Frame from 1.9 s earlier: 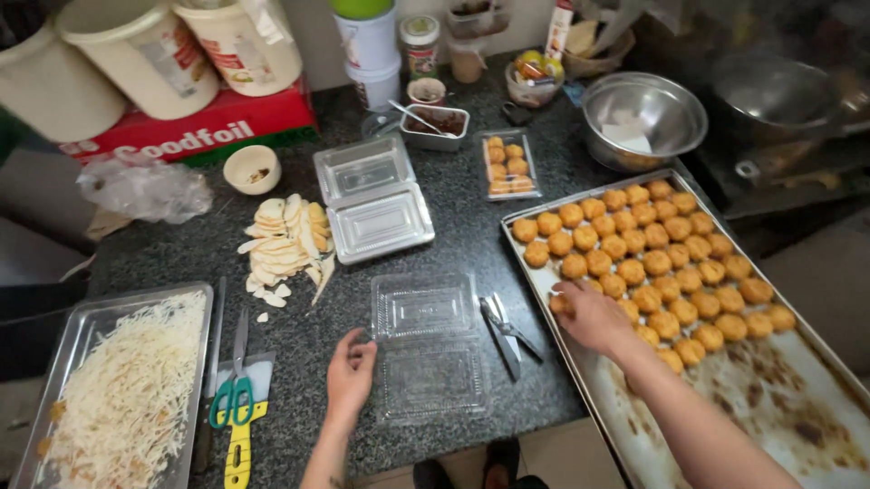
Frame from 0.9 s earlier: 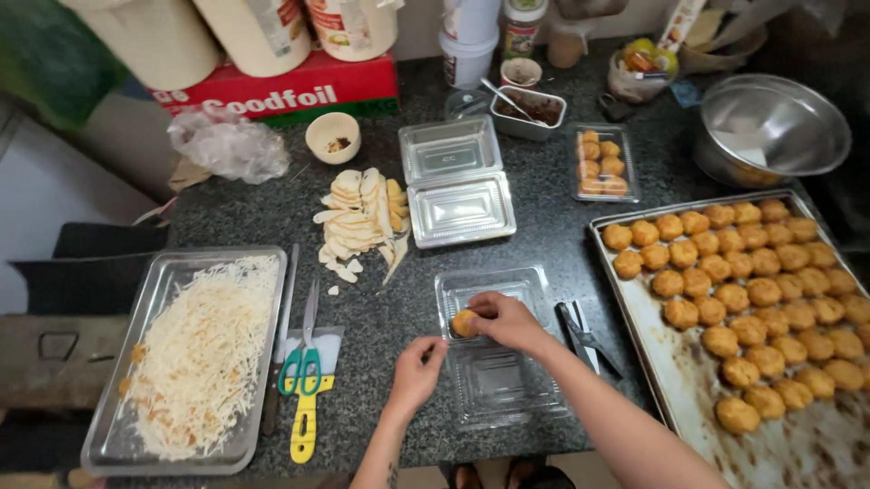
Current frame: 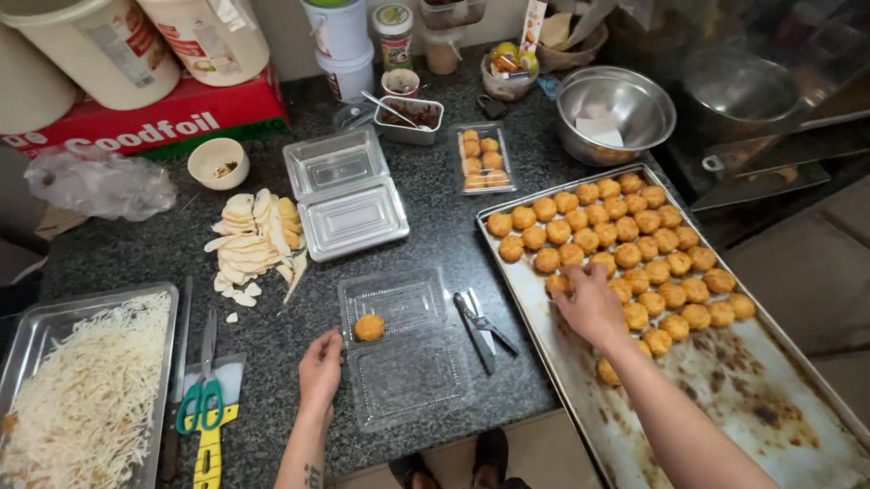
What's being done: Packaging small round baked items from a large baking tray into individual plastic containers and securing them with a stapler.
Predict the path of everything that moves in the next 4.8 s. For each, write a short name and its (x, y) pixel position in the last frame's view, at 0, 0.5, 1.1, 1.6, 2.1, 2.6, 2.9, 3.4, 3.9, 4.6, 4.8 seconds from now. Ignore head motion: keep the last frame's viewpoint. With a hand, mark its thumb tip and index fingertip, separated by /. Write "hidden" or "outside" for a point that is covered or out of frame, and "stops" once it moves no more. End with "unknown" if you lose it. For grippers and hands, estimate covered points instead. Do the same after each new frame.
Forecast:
round golden pastry: (559, 285) (476, 276) (398, 313) stops
round golden pastry: (610, 371) (610, 371) (610, 371) (610, 371) (612, 369) (463, 296) (429, 305) (433, 311) stops
round golden pastry: hidden hidden hidden hidden hidden (635, 345) (635, 345) (635, 345) (617, 334) (496, 285) (402, 283)
left hand: (336, 341)/(338, 335) (346, 342)/(344, 335) (346, 345)/(346, 336) (335, 338)/(330, 333) (399, 322)/(389, 301) (385, 325)/(384, 314) (394, 312)/(394, 303) (414, 315)/(412, 300) (508, 314)/(509, 299) (354, 322)/(342, 298) (334, 324)/(326, 315)
right hand: (560, 296)/(568, 270) (471, 291)/(475, 263) (392, 318)/(397, 296) (567, 316)/(564, 300) (612, 392)/(599, 355) (456, 316)/(459, 285) (426, 316)/(427, 292) (488, 301)/(488, 280) (603, 349)/(616, 325) (487, 293)/(504, 274) (394, 289)/(411, 275)

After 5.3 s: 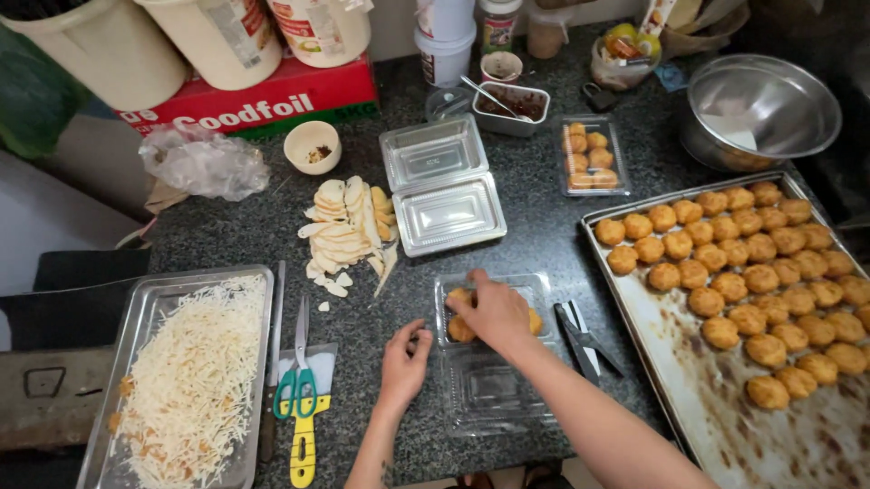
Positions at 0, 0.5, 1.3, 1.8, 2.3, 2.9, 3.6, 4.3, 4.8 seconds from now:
round golden pastry: (767, 391) (736, 376) (687, 352) (494, 287) (484, 294) (478, 299) stops
small golden pastry: hidden hidden hidden hidden hidden (726, 344) (712, 349) (700, 353) (562, 302)
small golden pastry: hidden hidden hidden hidden hidden hidden (787, 431) (740, 375) (579, 302)
left hand: (427, 337)/(422, 325) (493, 311)/(488, 296) (526, 340)/(519, 316) (410, 335)/(397, 317) (424, 335)/(417, 325) (558, 319)/(561, 304) (790, 388)/(808, 371) (700, 375)/(697, 335) (570, 326)/(557, 287)
right hand: (451, 301)/(473, 279) (703, 353)/(710, 331) (695, 365)/(705, 344) (488, 292)/(508, 283) (477, 290)/(500, 284) (733, 357)/(746, 341) (787, 448)/(806, 414) (751, 390)/(760, 361) (582, 322)/(585, 287)

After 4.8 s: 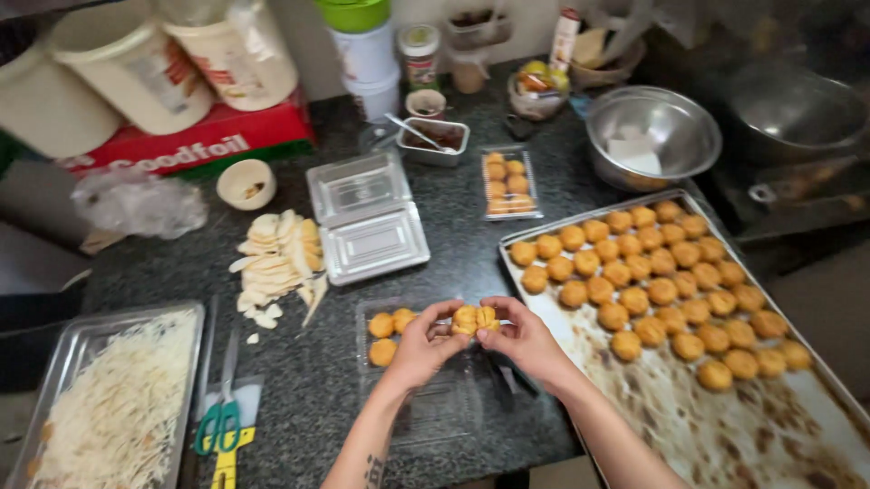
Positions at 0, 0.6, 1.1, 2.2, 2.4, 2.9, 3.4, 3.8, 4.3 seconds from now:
clear plastic clamshell container: (419, 371) (419, 371) (419, 371) (413, 360) (394, 385) (312, 442) (312, 442) (355, 398) (375, 416)
black and silver stapler: (508, 376) (508, 376) (508, 376) (484, 344) (485, 341) (451, 369) (463, 373) (448, 402) (472, 437)
round golden pastry: (383, 352) (383, 352) (383, 352) (383, 352) (372, 348) (366, 362) stops
round golden pastry: (413, 346) (413, 346) (413, 346) (413, 346) (401, 357) (368, 403) stops
round golden pastry: (445, 342) (445, 342) (445, 342) (445, 342) (428, 370) (362, 455) stops
round golden pastry: (382, 325) (382, 325) (382, 325) (382, 325) (381, 322) (390, 353) stops
round golden pastry: (404, 321) (404, 321) (404, 321) (404, 321) (402, 327) (390, 386) stops
small golden pastry: (465, 319) (434, 309) (427, 306) (423, 308) (421, 337) (389, 422) stops
small golden pastry: (485, 318) (453, 308) (445, 305) (441, 305) (442, 339) (383, 460) stops
left hand: (469, 342)/(459, 305) (435, 331)/(429, 297) (422, 321)/(422, 280) (433, 443)/(434, 430) (373, 461)/(378, 452) outside unknown
right hand: (477, 337)/(484, 302) (444, 325)/(448, 291) (449, 320)/(443, 292) (484, 373)/(510, 343) (489, 363)/(507, 338) (456, 342)/(446, 359) (455, 346)/(459, 360) (445, 378)/(434, 387) (478, 414)/(461, 416)

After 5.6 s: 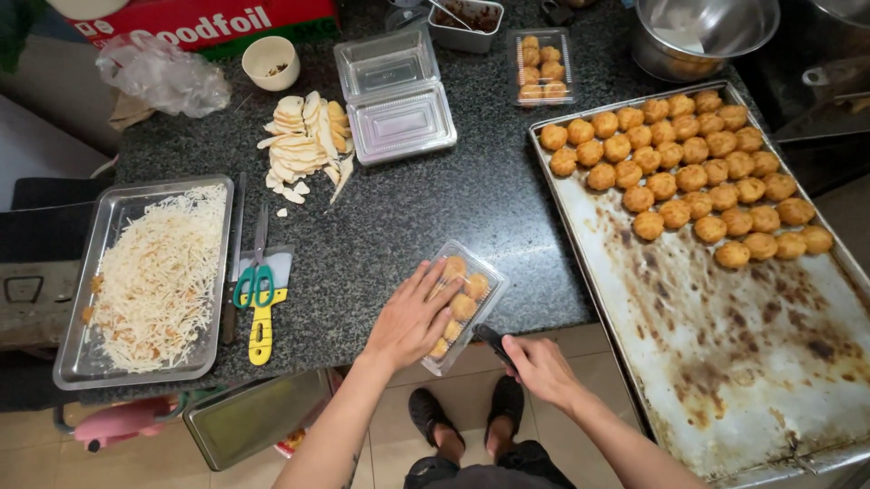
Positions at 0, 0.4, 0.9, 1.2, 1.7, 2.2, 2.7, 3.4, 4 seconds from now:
clear plastic clamshell container: (458, 306) (458, 306) (444, 295) (411, 274) (412, 272) (412, 267) (423, 275) (426, 274) (409, 295)
black and silver stapler: (499, 348) (495, 347) (500, 347) (537, 306) (518, 293) (497, 336) (479, 349) (475, 350) (526, 286)
round golden pastry: (454, 268) (454, 268) (434, 258) (384, 256) (381, 264) (380, 266) (389, 268) (392, 266) (399, 259)
round golden pastry: hidden hidden hidden (398, 280) (404, 282) (407, 281) (414, 287) (416, 287) (395, 292)
round golden pastry: hidden hidden hidden (414, 307) (423, 303) (428, 300) (433, 309) (433, 312) (383, 326)
round golden pastry: (477, 287) (477, 287) (462, 269) (405, 241) (397, 244) (394, 243) (406, 247) (411, 246) (427, 262)
round golden pastry: (462, 307) (462, 308) (455, 293) (419, 260) (414, 258) (412, 255) (423, 261) (426, 262) (422, 287)
small golden pastry: (450, 329) (450, 330) (448, 316) (428, 279) (432, 272) (431, 266) (439, 275) (441, 278) (416, 313)
small golden pastry: (438, 348) (438, 348) (440, 337) (440, 297) (443, 285) (444, 278) (453, 289) (455, 292) (411, 335)
left hand: (450, 310)/(456, 278) (450, 310)/(456, 278) (443, 300)/(444, 267) (401, 295)/(375, 266) (430, 315)/(432, 332) (442, 320)/(447, 331) (441, 333)/(445, 340) (438, 335)/(444, 341) (367, 339)/(363, 348)
right hand: (506, 339)/(511, 374) (503, 339)/(512, 371) (508, 340)/(509, 370) (525, 302)/(502, 308) (505, 297)/(494, 295) (505, 321)/(504, 361) (487, 337)/(492, 374) (479, 344)/(492, 380) (504, 309)/(495, 269)

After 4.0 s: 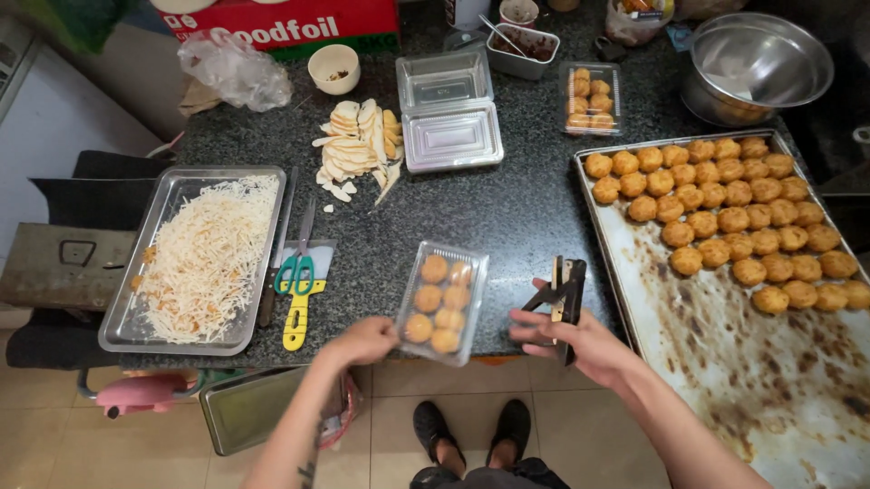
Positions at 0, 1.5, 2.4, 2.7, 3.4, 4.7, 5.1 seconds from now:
clear plastic clamshell container: (442, 303) (416, 318) (413, 315) (397, 309) (391, 299) (543, 171) (608, 75)
black and silver stapler: (564, 304) (499, 364) (490, 356) (515, 317) (501, 272) stops
round golden pastry: (434, 268) hidden hidden hidden hidden (560, 187) hidden
round golden pastry: (428, 297) hidden hidden hidden (400, 286) (557, 163) (625, 71)
round golden pastry: (417, 327) (403, 285) (404, 283) (380, 278) (379, 266) (556, 143) (627, 50)
round golden pastry: (461, 273) (436, 348) (434, 348) (418, 337) (407, 330) (534, 193) (595, 100)
round golden pastry: (455, 296) hidden hidden hidden (389, 312) (533, 173) (598, 79)
small golden pastry: (449, 319) (395, 316) (396, 314) (389, 308) (373, 295) (530, 155) (599, 62)
small golden pastry: (444, 340) (381, 304) (383, 301) (362, 300) (359, 285) (528, 141) (600, 49)
left hand: (398, 339)/(392, 348) (473, 318)/(471, 321) (473, 318)/(472, 323) (438, 288)/(442, 274) (362, 306)/(368, 321) (466, 218)/(470, 221) (445, 203)/(448, 207)
right hand: (541, 324)/(534, 285) (511, 353)/(514, 388) (497, 348)/(508, 384) (508, 320)/(518, 335) (428, 290)/(435, 275) (569, 175)/(576, 173) (631, 79)/(641, 80)

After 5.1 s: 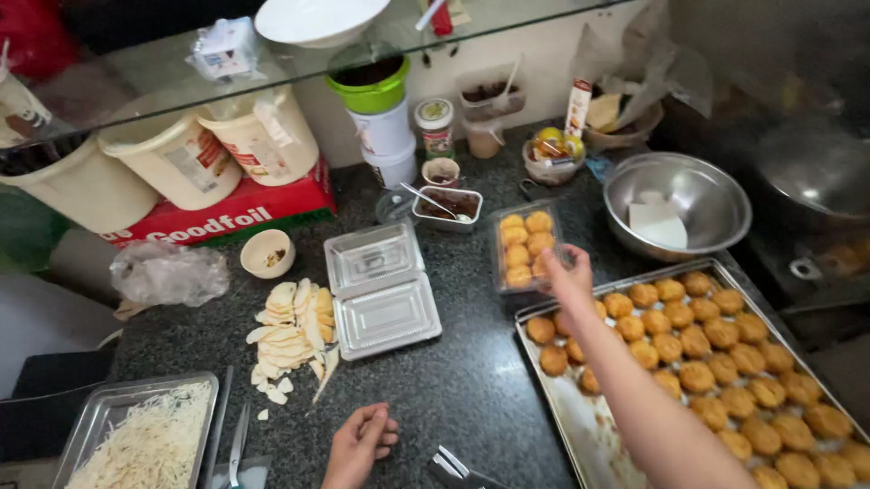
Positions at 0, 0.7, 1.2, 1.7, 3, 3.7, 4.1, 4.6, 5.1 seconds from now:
clear plastic clamshell container: hidden (380, 281) (374, 288) (371, 284) (354, 313) (419, 449) (429, 443) stops
round golden pastry: (553, 360) (553, 360) (553, 360) (553, 360) (553, 360) (553, 360) (544, 373) (542, 367) (403, 407)
left hand: (380, 415)/(387, 412) (397, 352)/(394, 329) (390, 350)/(388, 349) (385, 312)/(383, 312) (325, 354)/(331, 341) outside (380, 461)/(370, 432) (371, 431)/(374, 424) (373, 430)/(375, 420)
right hand: (548, 255)/(559, 250) (501, 256)/(508, 246) (439, 337)/(440, 336) (400, 340)/(405, 332) (403, 432)/(415, 401) (504, 466)/(515, 439) (549, 378)/(553, 355) (543, 374)/(544, 352) (398, 406)/(403, 390)

